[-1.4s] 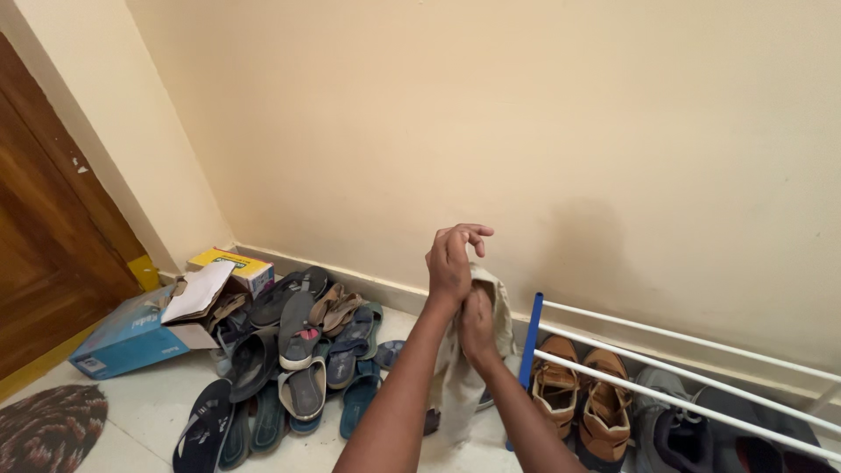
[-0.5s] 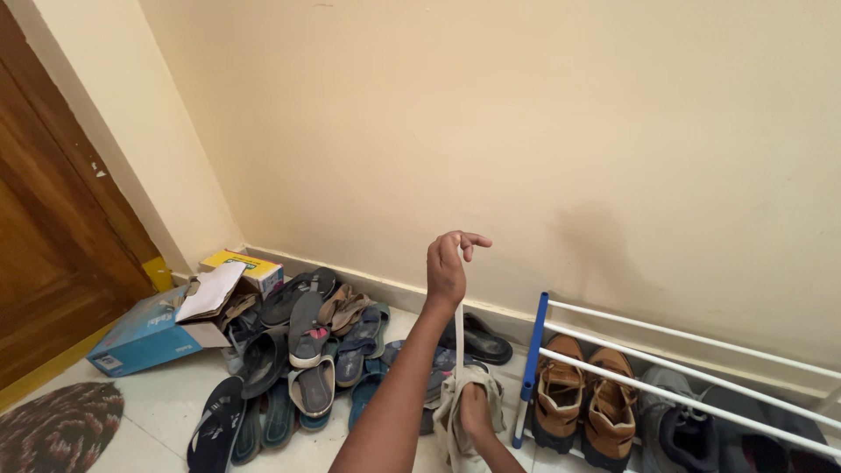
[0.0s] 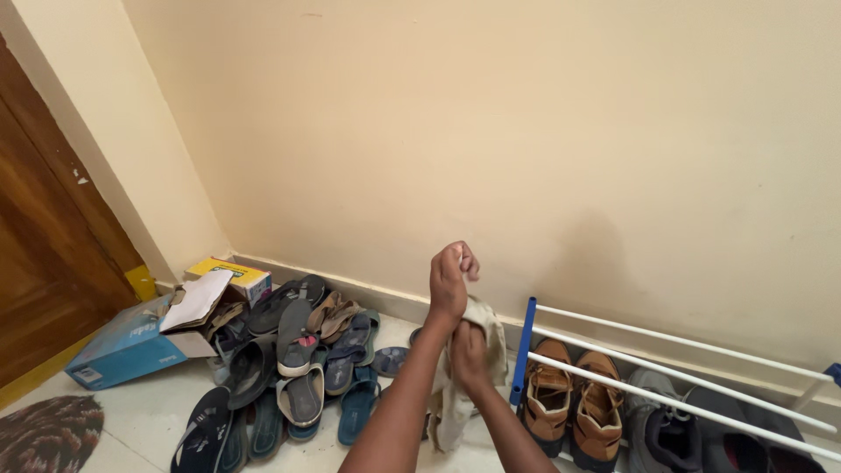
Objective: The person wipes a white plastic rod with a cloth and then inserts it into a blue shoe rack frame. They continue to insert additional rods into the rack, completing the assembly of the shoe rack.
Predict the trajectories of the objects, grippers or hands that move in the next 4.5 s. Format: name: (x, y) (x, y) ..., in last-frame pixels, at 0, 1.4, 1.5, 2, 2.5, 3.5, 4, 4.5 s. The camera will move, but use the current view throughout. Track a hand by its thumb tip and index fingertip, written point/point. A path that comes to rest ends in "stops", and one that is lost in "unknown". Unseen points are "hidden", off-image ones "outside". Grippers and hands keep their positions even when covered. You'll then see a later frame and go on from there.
white plastic rod: (459, 322) (452, 294) (467, 294) (492, 338) (488, 308) (496, 304) (465, 346) (469, 329)
beige cloth: (465, 374) (596, 336) (605, 337) (613, 317) (540, 358) (484, 350) (495, 378) (473, 368)
left hand: (455, 244)/(461, 268) (319, 312)/(316, 296) (367, 318)/(359, 303) (491, 348)/(486, 349) (481, 319)/(488, 323) (453, 313)/(450, 318) (480, 257)/(486, 256) (489, 234)/(504, 229)
right hand: (463, 324)/(453, 337) (626, 278)/(622, 271) (634, 276)/(633, 267) (702, 264)/(684, 246) (545, 299)/(540, 287) (502, 285)/(487, 282) (500, 313)/(508, 320) (482, 269)/(479, 251)

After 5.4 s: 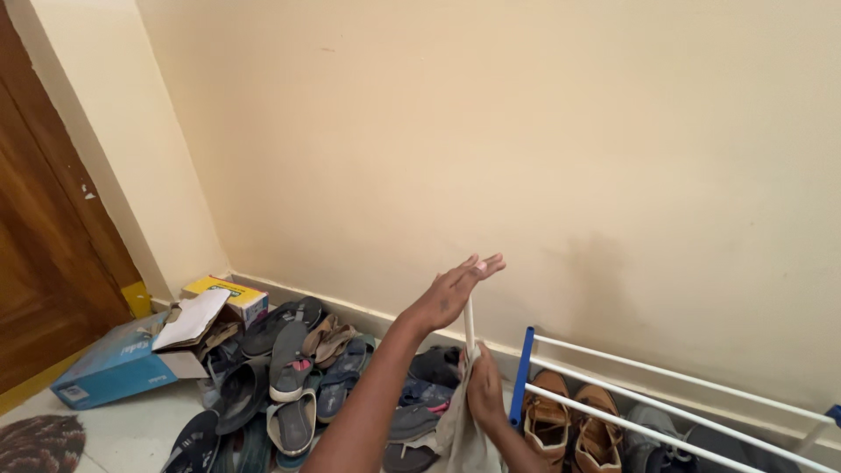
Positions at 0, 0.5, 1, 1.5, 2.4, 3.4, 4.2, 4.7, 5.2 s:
white plastic rod: (470, 342) (462, 334) (473, 350) (486, 343) (487, 353) (483, 360) (490, 348) (496, 352) (507, 354)
beige cloth: (463, 423) (460, 407) (465, 432) (475, 394) (470, 443) (472, 447) (477, 397) (482, 442) (495, 401)
left hand: (484, 263)/(500, 263) (473, 256)/(499, 271) (479, 273)/(498, 263) (500, 270)/(512, 268) (501, 272)/(516, 276) (486, 266)/(469, 285) (496, 283)/(498, 279) (499, 281)/(498, 283) (518, 286)/(521, 285)
right hand: (482, 351)/(462, 351) (478, 321)/(453, 325) (483, 372)/(467, 375) (493, 290)/(481, 273) (492, 373)/(477, 376) (491, 402)/(480, 403) (502, 294)/(479, 295) (506, 369)/(486, 373) (527, 297)/(501, 304)

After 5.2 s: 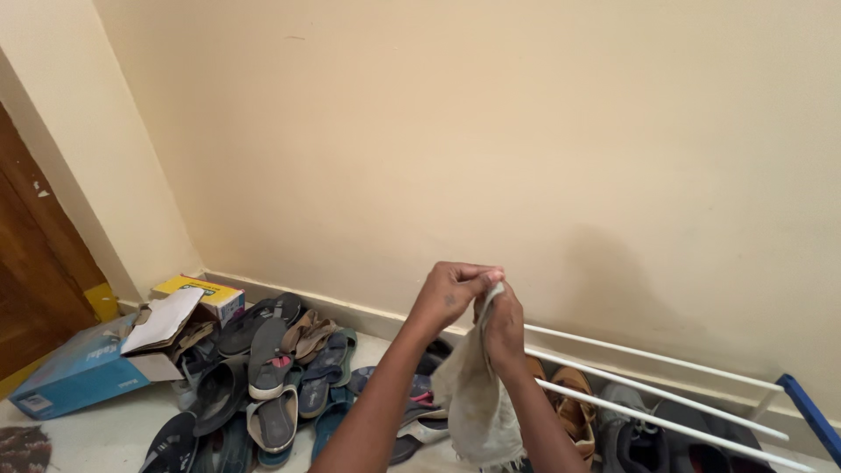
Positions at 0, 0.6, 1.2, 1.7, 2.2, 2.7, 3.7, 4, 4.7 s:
white plastic rod: (486, 342) (476, 340) (485, 328) (482, 336) (482, 322) (485, 341) (488, 341) (497, 334) (494, 345)
beige cloth: (476, 388) (465, 425) (473, 406) (470, 423) (470, 390) (476, 420) (482, 374) (486, 380) (499, 376)
left hand: (495, 275)/(499, 274) (474, 268)/(480, 271) (488, 267)/(496, 274) (477, 272)/(489, 278) (480, 271)/(498, 272) (483, 274)/(498, 277) (475, 281)/(485, 273) (461, 319)/(449, 295) (476, 292)/(497, 279)
right hand: (505, 286)/(480, 293) (489, 359)/(471, 364) (499, 320)/(477, 324) (493, 356)/(474, 360) (499, 291)/(475, 310) (500, 353)/(478, 362) (495, 289)/(490, 265) (510, 280)/(497, 265) (512, 294)/(486, 273)

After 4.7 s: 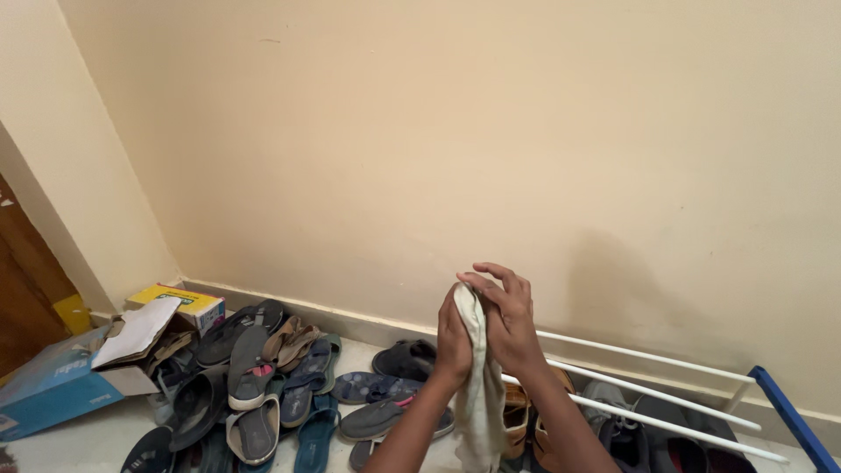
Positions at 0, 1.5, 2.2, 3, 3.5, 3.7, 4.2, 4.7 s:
white plastic rod: (473, 348) (483, 338) (479, 369) (476, 368) (482, 351) (478, 350) (469, 376) (481, 350)
beige cloth: (478, 378) (488, 422) (481, 382) (479, 385) (491, 434) (488, 421) (467, 384) (489, 414)
left hand: (454, 295)/(475, 282) (463, 340)/(480, 356) (460, 277)/(470, 285) (463, 280)/(471, 290) (464, 349)/(478, 361) (459, 326)/(479, 333) (449, 248)/(473, 273) (473, 306)/(490, 316)
right hand: (489, 297)/(463, 276) (498, 289)/(482, 270) (493, 297)/(473, 273) (492, 293)/(477, 266) (498, 288)/(486, 260) (496, 288)/(481, 263) (478, 296)/(464, 269) (498, 286)/(487, 259)

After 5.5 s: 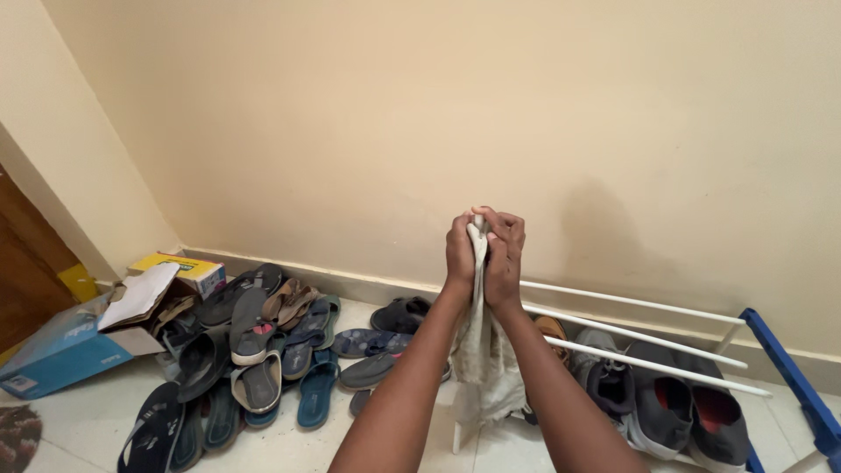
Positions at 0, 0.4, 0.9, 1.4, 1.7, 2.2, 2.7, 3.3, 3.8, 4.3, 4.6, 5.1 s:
white plastic rod: (470, 322) (466, 329) (471, 330) (466, 327) (465, 317) (478, 325) (459, 315) (436, 311) (434, 305) (427, 296) (421, 300) (423, 290)
beige cloth: (484, 344) (478, 348) (490, 353) (483, 359) (484, 413) (475, 370) (478, 360) (466, 375) (446, 359) (451, 376) (451, 388) (438, 348)
left hand: (462, 218)/(480, 232) (459, 228)/(478, 243) (471, 233)/(495, 239) (456, 262)/(471, 267) (453, 333)/(470, 342) (464, 259)/(479, 272) (443, 265)/(459, 276) (427, 303)/(441, 318) (413, 228)/(440, 234) (417, 273)/(435, 286) (416, 313)/(425, 335) (393, 233)/(419, 233)
right hand: (492, 239)/(476, 216) (489, 243)/(471, 220) (483, 229)/(469, 228) (468, 225)/(455, 239) (474, 215)/(460, 230) (492, 229)/(480, 244) (468, 223)/(457, 238) (442, 212)/(436, 226) (428, 210)/(425, 224) (426, 202)/(421, 216) (419, 197)/(414, 211) (411, 193)/(407, 208)

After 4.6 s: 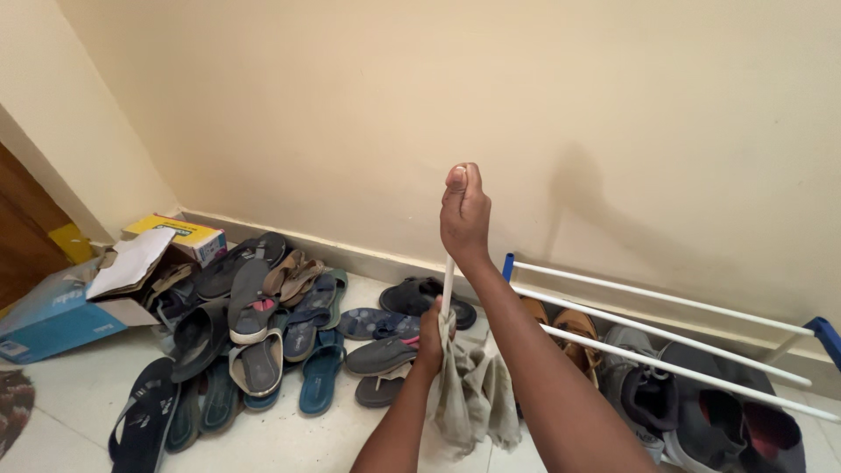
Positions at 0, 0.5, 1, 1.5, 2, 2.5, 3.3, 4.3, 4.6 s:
white plastic rod: (447, 289) (451, 279) (448, 270) (454, 281) (446, 272) (446, 279) (452, 286) stops
beige cloth: (473, 384) (462, 343) (466, 342) (474, 379) (466, 332) (452, 366) (467, 347) (475, 381) (474, 377)
left hand: (438, 298)/(446, 323) (419, 209)/(447, 210) (427, 215)/(459, 231) (440, 299)/(451, 321) (437, 198)/(460, 200) (442, 265)/(455, 288) (452, 209)/(466, 218) (447, 315)/(455, 328) (444, 299)/(455, 317)

